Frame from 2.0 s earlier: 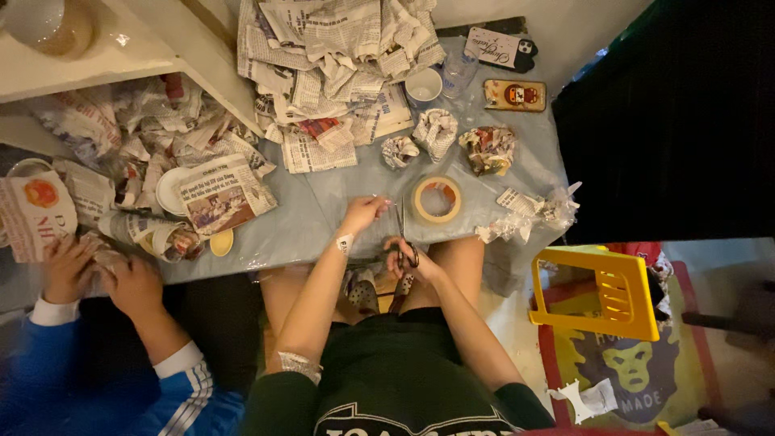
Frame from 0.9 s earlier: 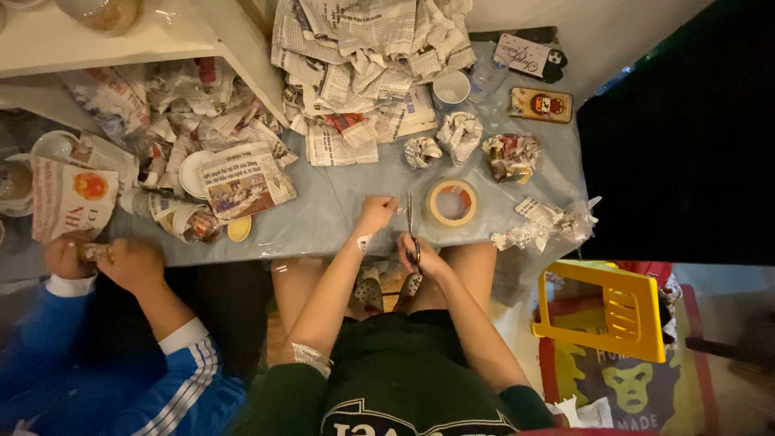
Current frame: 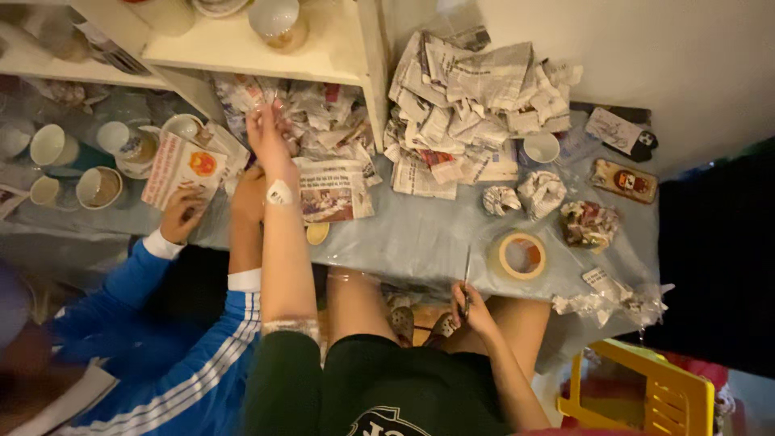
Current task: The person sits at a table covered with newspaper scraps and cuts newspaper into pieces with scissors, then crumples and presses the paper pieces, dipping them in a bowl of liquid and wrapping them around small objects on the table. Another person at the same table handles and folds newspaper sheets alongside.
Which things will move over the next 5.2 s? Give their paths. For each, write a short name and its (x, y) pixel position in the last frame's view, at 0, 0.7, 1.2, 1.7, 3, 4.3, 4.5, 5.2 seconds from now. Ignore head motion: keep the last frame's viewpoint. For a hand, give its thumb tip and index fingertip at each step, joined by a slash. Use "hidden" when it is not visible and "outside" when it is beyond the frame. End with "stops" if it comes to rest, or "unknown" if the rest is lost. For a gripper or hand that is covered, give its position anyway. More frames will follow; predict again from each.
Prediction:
black-handled scissors: (466, 286) (465, 286) (490, 313) (478, 299) (465, 288) (468, 275) (459, 288) (456, 240)
strip of clear tape: hidden hidden hidden (475, 244) (462, 242) (453, 240) (447, 231) (249, 101)
left hand: (261, 92)/(263, 96) (276, 116)/(281, 112) (483, 259)/(480, 224) (480, 236)/(476, 233) (460, 231)/(458, 231) (450, 226)/(445, 228) (440, 218)/(434, 218) (249, 97)/(254, 108)
right hand: (450, 283)/(449, 290) (450, 287)/(448, 295) (479, 310)/(467, 313) (461, 298)/(459, 302) (460, 284)/(440, 296) (453, 263)/(451, 280) (440, 283)/(445, 289) (452, 257)/(463, 229)

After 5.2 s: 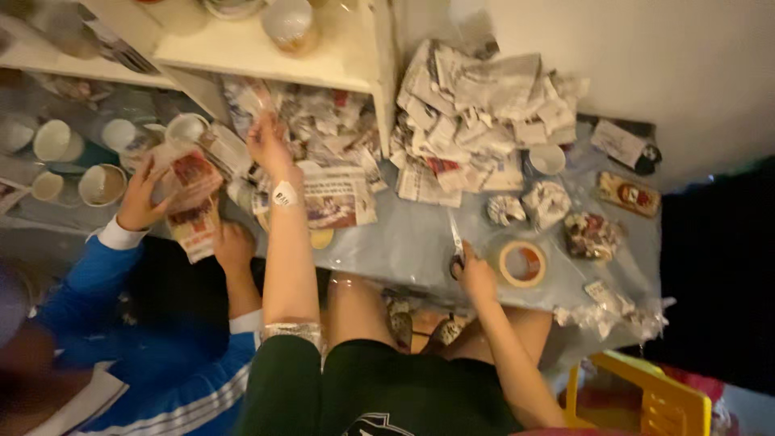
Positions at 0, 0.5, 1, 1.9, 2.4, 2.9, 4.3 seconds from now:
black-handled scissors: (458, 247) (444, 239) (445, 250) (428, 254) (381, 214) hidden (384, 203)
roll of clear tape: (521, 263) (521, 263) (518, 263) (557, 272) stops
blue and white cup: (546, 160) (546, 160) (546, 160) (546, 160) (546, 160) (548, 161) (512, 294)
newspaper sheet with red masthead: (429, 185) (429, 185) (429, 185) (429, 185) (429, 185) (430, 185) (449, 256)
strip of clear tape: (257, 103) (250, 84) hidden hidden hidden hidden hidden
left hand: (257, 100)/(261, 111) (168, 107)/(150, 72) (251, 102)/(249, 104) (411, 244)/(416, 234) (359, 225)/(356, 214) (412, 196)/(398, 187) (426, 267)/(428, 243)
right hand: (453, 264)/(465, 237) (454, 248)/(455, 242) (493, 262)/(516, 248) (539, 304)/(540, 292) (533, 182)/(543, 167) (541, 184)/(540, 173) (503, 311)/(510, 303)

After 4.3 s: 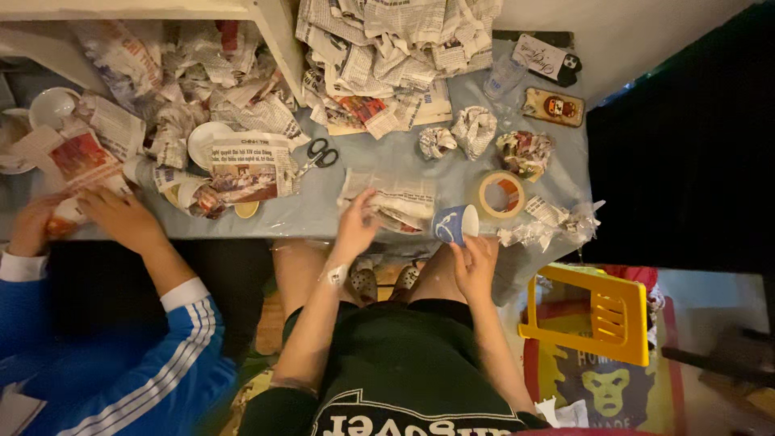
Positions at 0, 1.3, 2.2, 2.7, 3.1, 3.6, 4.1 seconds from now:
newspaper sheet with red masthead: (389, 200) (378, 181) (412, 185) (416, 190) (415, 190) (415, 195) (377, 185)
left hand: (374, 218)/(372, 194) (382, 178)/(380, 166) (404, 173)/(416, 157) (401, 228)/(405, 212) (399, 228)/(399, 212) (398, 216)/(393, 216) (317, 191)/(323, 179)

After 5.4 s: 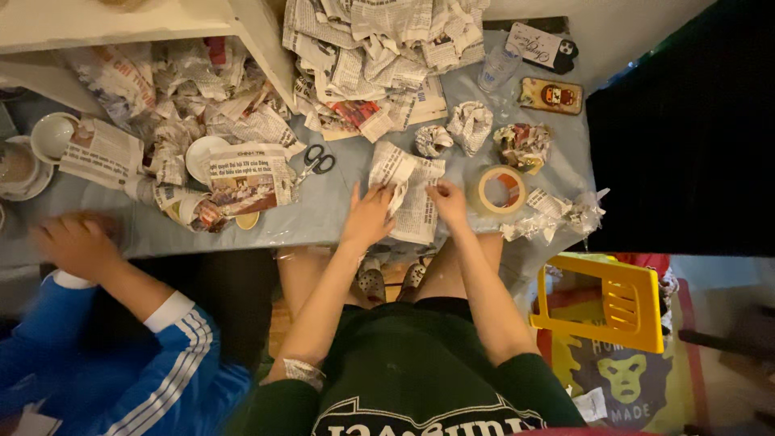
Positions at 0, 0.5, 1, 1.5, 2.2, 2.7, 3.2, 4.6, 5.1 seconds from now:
blue and white cup: hidden hidden hidden (392, 185) (392, 185) (390, 178) hidden (376, 175) hidden
newspaper sheet with red masthead: (406, 191) (397, 187) (394, 186) (375, 183) (379, 178) (375, 178) (412, 149) (380, 171) (395, 179)
left hand: (394, 220)/(392, 186) (391, 231)/(393, 193) (391, 224)/(392, 192) (335, 192)/(329, 186) (363, 195)/(371, 201) (364, 178)/(374, 190) (416, 166)/(417, 165) (328, 141)/(338, 143) (385, 187)/(383, 182)
right hand: (417, 175)/(422, 170) (407, 191)/(408, 170) (407, 218)/(403, 210) (417, 225)/(418, 215) (427, 200)/(428, 190) (385, 188)/(393, 179) (430, 163)/(423, 160) (387, 191)/(393, 170) (410, 171)/(417, 170)

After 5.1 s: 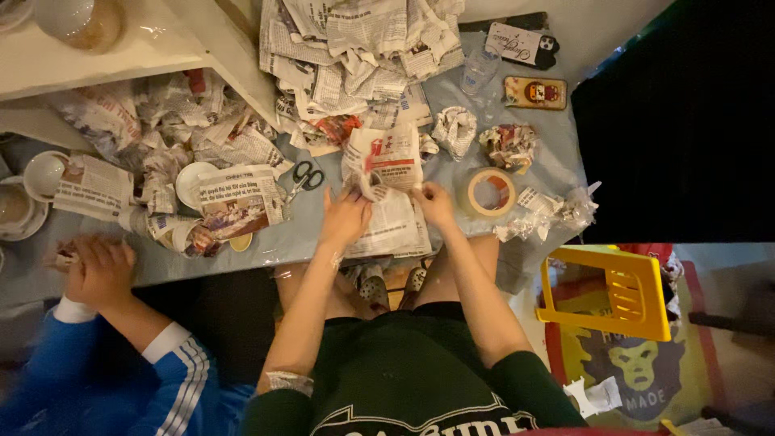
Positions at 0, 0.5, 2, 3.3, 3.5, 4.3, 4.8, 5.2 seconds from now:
newspaper sheet with red masthead: (386, 188) (376, 183) (377, 190) (374, 195) (374, 199) (375, 194) (372, 223) (397, 242)
strip of clear tape: hidden hidden hidden hidden hidden hidden (409, 255) (413, 237)
left hand: (377, 197)/(375, 191) (374, 196)/(373, 191) (376, 219)/(376, 194) (373, 207)/(377, 198) (376, 207)/(380, 198) (385, 210)/(379, 193) (378, 232)/(359, 201) (402, 260)/(384, 217)
right hand: (400, 179)/(408, 177) (374, 191)/(364, 177) (379, 212)/(382, 198) (392, 187)/(395, 165) (372, 189)/(367, 167) (447, 211)/(448, 210) (413, 254)/(414, 248) (422, 235)/(423, 235)

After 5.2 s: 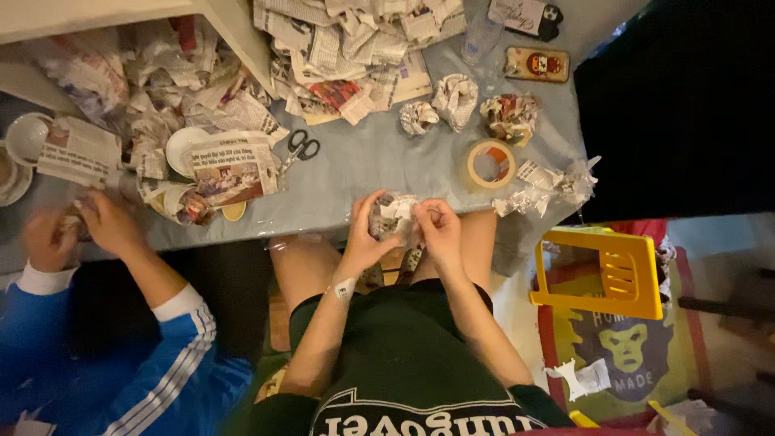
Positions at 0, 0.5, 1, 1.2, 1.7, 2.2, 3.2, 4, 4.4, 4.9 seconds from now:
newspaper sheet with red masthead: (394, 217) (393, 216) (395, 218) (383, 207) (391, 233) (402, 228) (418, 85) (424, 71) stops
left hand: (398, 235)/(381, 191) (396, 223)/(375, 198) (395, 219)/(399, 211) (378, 206)/(390, 200) (384, 220)/(393, 211) (391, 226)/(398, 199) (367, 210)/(360, 194) (291, 186)/(288, 181) (352, 187)/(350, 176) (379, 196)/(377, 184)
right hand: (419, 210)/(420, 210) (401, 210)/(421, 193) (400, 210)/(412, 191) (386, 214)/(394, 189) (402, 221)/(396, 205) (468, 181)/(443, 162) (428, 86)/(432, 69) (402, 196)/(401, 172) (473, 135)/(475, 123) (468, 60)/(499, 11)

